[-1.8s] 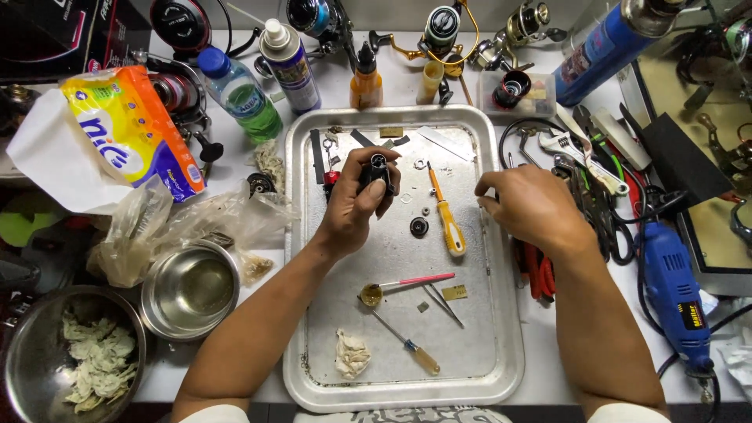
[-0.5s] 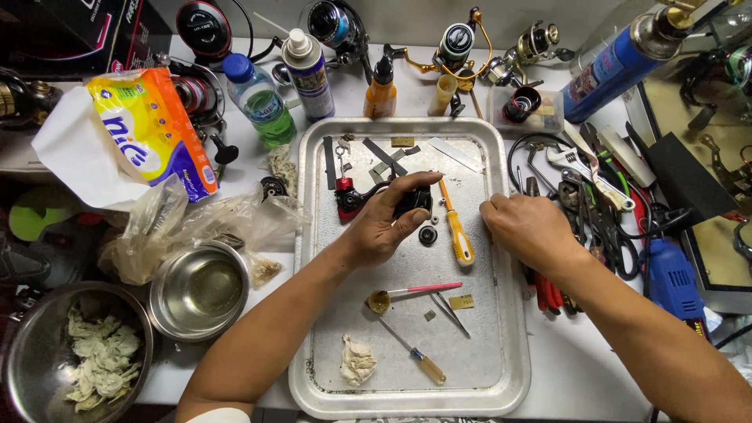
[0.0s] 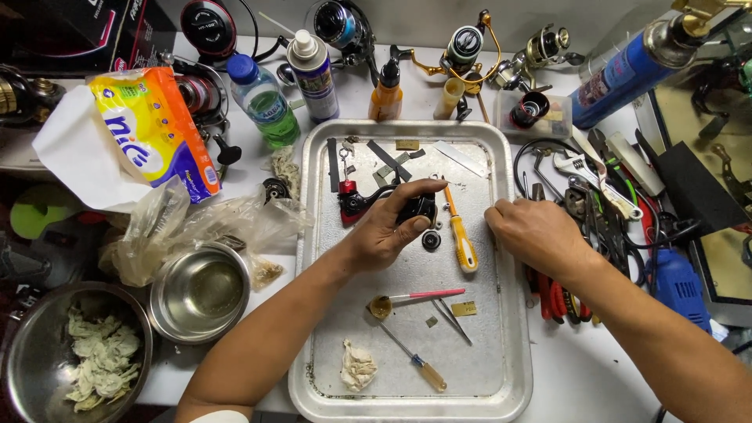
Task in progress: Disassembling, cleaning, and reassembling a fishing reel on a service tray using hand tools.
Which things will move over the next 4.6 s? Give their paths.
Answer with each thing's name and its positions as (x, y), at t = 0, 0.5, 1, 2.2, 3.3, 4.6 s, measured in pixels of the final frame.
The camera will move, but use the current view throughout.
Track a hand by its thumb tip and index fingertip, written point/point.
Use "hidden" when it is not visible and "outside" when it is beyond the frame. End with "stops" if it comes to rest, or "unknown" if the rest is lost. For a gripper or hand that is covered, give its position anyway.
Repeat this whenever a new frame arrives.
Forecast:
black fishing reel rotor: (417, 209) (414, 207) (415, 210) (430, 227) (421, 214) (424, 234)
left hand: (423, 221)/(441, 188) (416, 215)/(435, 180) (418, 218)/(437, 184) (443, 240)/(458, 197) (430, 228)/(449, 193) (428, 236)/(461, 218)
right hand: (508, 222)/(505, 223) (504, 223)/(504, 221) (503, 230)/(503, 225) (454, 228)/(446, 232) (450, 221)/(433, 212) (457, 241)/(437, 235)

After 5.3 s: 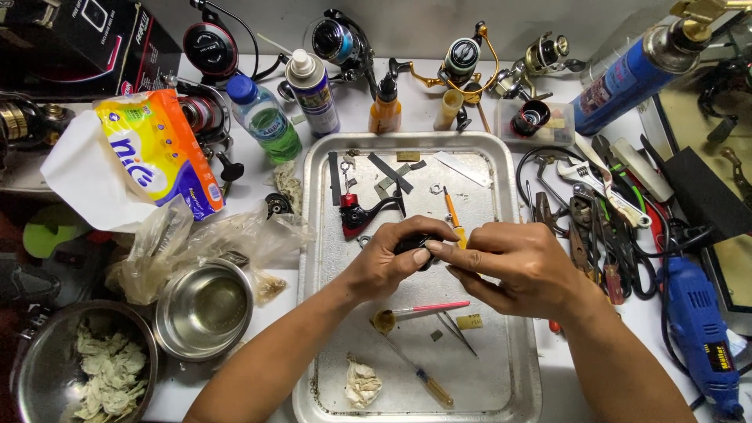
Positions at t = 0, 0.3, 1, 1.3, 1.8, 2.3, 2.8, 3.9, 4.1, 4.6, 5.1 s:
black and orange screwdriver: hidden hidden (509, 238) (490, 244) (491, 241) (496, 245) (495, 237) (492, 239) (491, 235) (483, 235) (482, 234)
left hand: (429, 251)/(459, 233) (425, 250)/(452, 232) (430, 262)/(453, 239) (430, 265)/(454, 237) (432, 260)/(452, 229) (432, 252)/(446, 222) (432, 251)/(447, 220) (433, 252)/(450, 221) (433, 252)/(450, 225) (427, 250)/(443, 222) (426, 247)/(443, 221)
right hand: (455, 262)/(432, 255) (465, 265)/(434, 240) (537, 236)/(529, 219) (510, 243)/(504, 231) (483, 246)/(492, 217) (494, 262)/(499, 221) (516, 245)/(516, 222) (501, 222)/(516, 242) (498, 221)/(510, 230) (490, 233)/(508, 222) (487, 219)/(506, 238)

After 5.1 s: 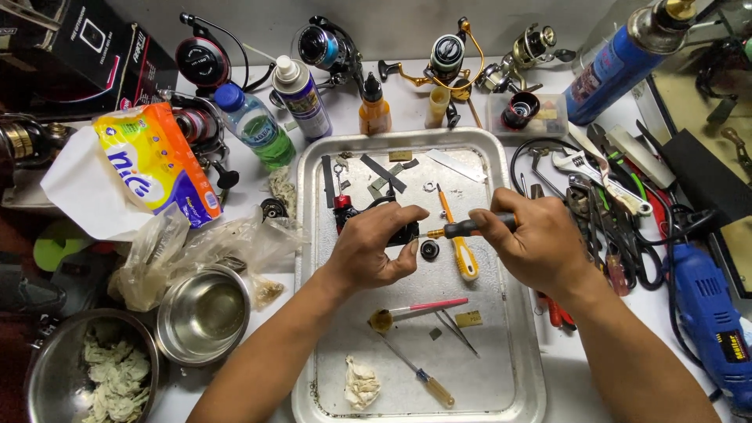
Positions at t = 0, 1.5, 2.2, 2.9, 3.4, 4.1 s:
left hand: (416, 242)/(431, 215) (413, 245)/(430, 215) (418, 250)/(420, 203) (419, 242)/(423, 208) (426, 240)/(428, 203) (430, 246)/(432, 209)
right hand: (474, 212)/(497, 230) (487, 213)/(492, 239) (485, 225)/(496, 234) (492, 224)/(494, 214) (492, 220)/(491, 216) (489, 212)/(497, 226)

